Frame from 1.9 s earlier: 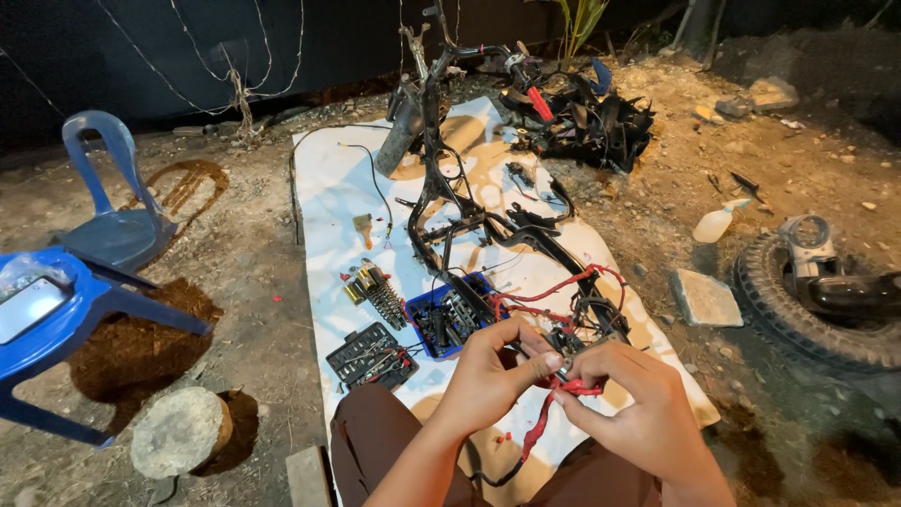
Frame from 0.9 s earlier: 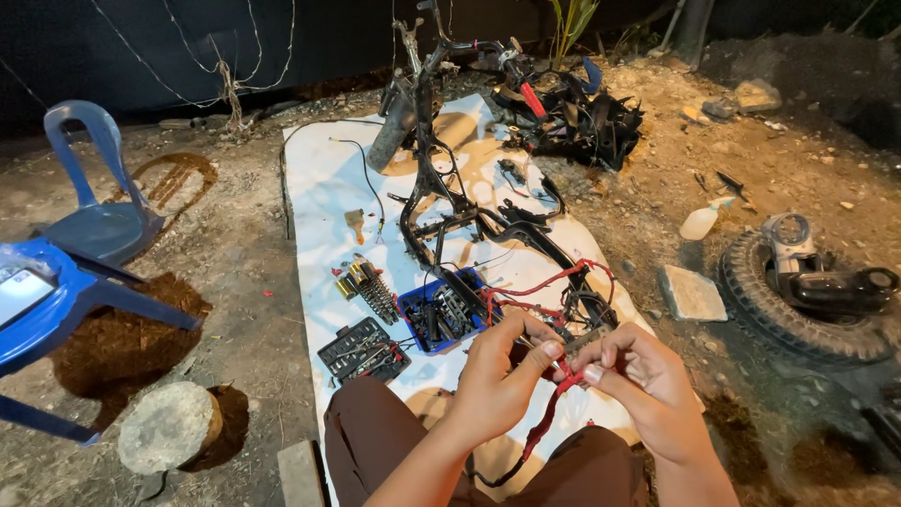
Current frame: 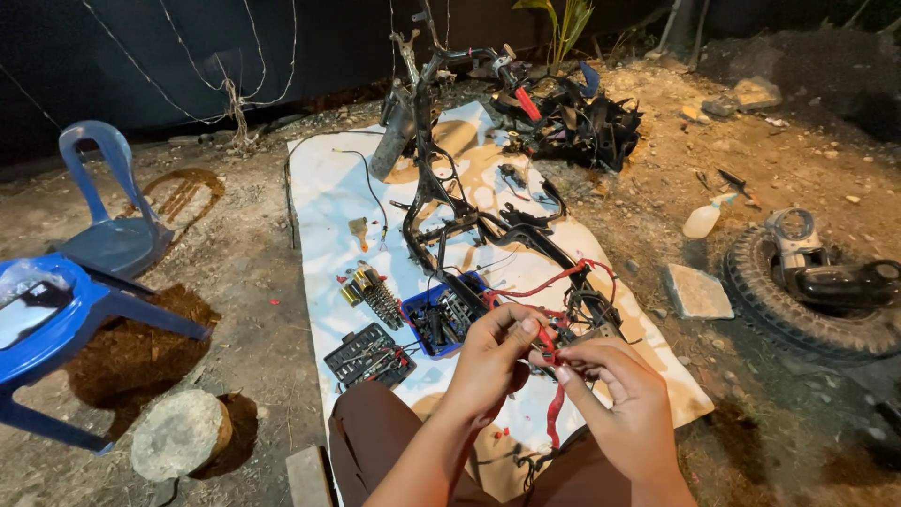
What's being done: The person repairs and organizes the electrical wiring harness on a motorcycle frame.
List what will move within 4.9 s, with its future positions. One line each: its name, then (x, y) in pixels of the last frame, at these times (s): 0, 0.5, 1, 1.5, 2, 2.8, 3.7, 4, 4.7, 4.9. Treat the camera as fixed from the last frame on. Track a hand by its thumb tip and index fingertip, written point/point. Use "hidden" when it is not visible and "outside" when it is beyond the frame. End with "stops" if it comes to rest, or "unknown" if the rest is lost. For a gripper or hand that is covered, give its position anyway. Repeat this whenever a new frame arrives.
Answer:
red and black wiring harness: (555, 358) (555, 354) (546, 342) (543, 318) (546, 309) (542, 309) (526, 312) (526, 315) (515, 310) (514, 311)
left hand: (532, 318)/(543, 324) (535, 322)/(538, 324) (550, 325)/(538, 321) (547, 296)/(534, 300) (533, 280)/(526, 287) (538, 285)/(532, 292) (509, 274)/(508, 296) (512, 278)/(517, 291) (502, 290)/(505, 267) (502, 287)/(511, 277)
right hand: (563, 376)/(564, 356) (571, 370)/(576, 357) (551, 345)/(550, 333) (551, 326)/(554, 316) (552, 339)/(564, 329) (549, 318)/(556, 311) (534, 399)/(566, 378) (542, 334)/(550, 322) (533, 338)/(532, 324) (529, 339)/(530, 327)

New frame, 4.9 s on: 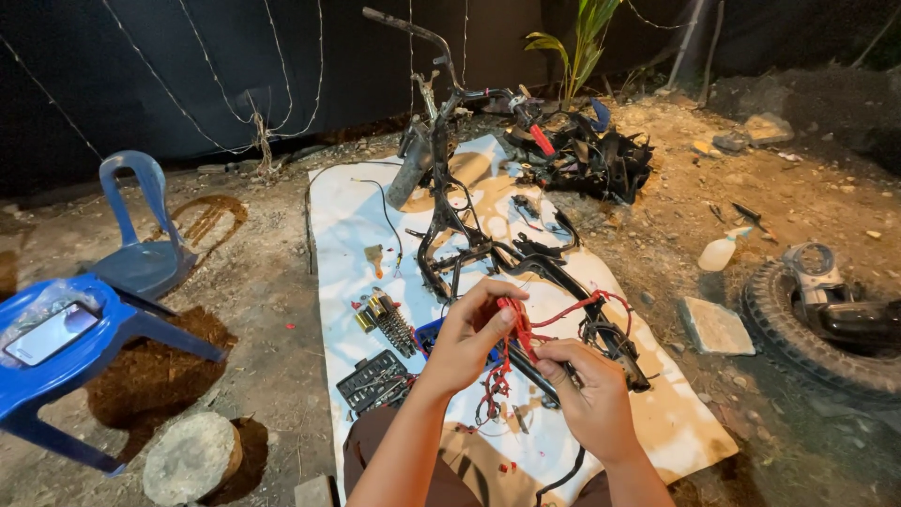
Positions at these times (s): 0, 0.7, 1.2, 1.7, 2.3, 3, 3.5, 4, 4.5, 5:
red and black wiring harness: (525, 335) (531, 340) (530, 344) (538, 349) (551, 348) (540, 351) (525, 360) (521, 365) (530, 365) (530, 368)
left hand: (514, 311)/(522, 302) (526, 316)/(525, 318) (528, 322)/(532, 315) (540, 328)/(537, 326) (555, 320)/(544, 330) (535, 308)/(512, 328) (528, 297)/(506, 324) (525, 297)/(502, 334) (538, 310)/(509, 343) (533, 306)/(508, 339)
right hand: (540, 363)/(541, 351) (541, 345)/(549, 331) (534, 347)/(538, 338) (548, 358)/(541, 352) (602, 349)/(582, 314) (541, 378)/(545, 355) (533, 370)/(530, 363) (529, 376)/(520, 376) (528, 372)/(538, 383) (536, 357)/(535, 383)

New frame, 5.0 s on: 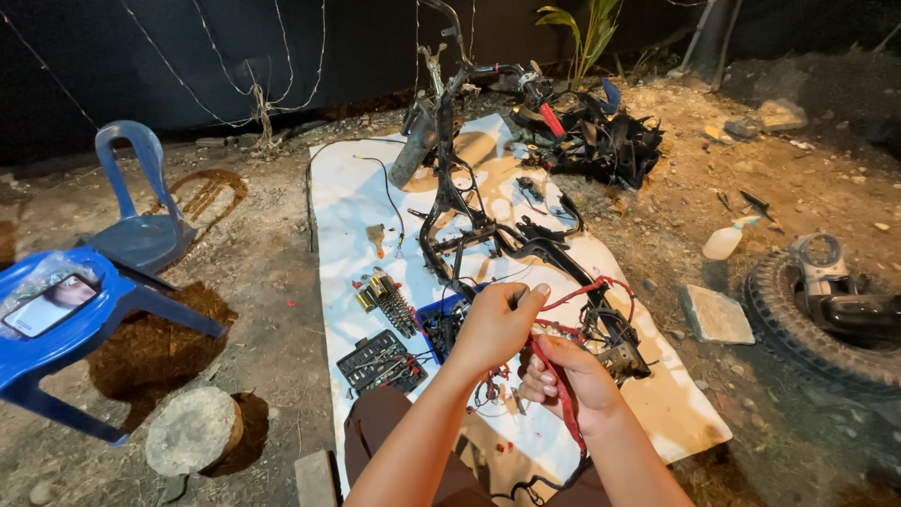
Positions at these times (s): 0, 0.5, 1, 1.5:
left hand: (545, 289)/(518, 322) (536, 283)/(517, 317) (540, 289)/(517, 316) (530, 302)/(519, 317)
right hand: (545, 341)/(544, 367) (565, 334)/(546, 356) (546, 369)/(541, 353) (545, 367)/(546, 350)

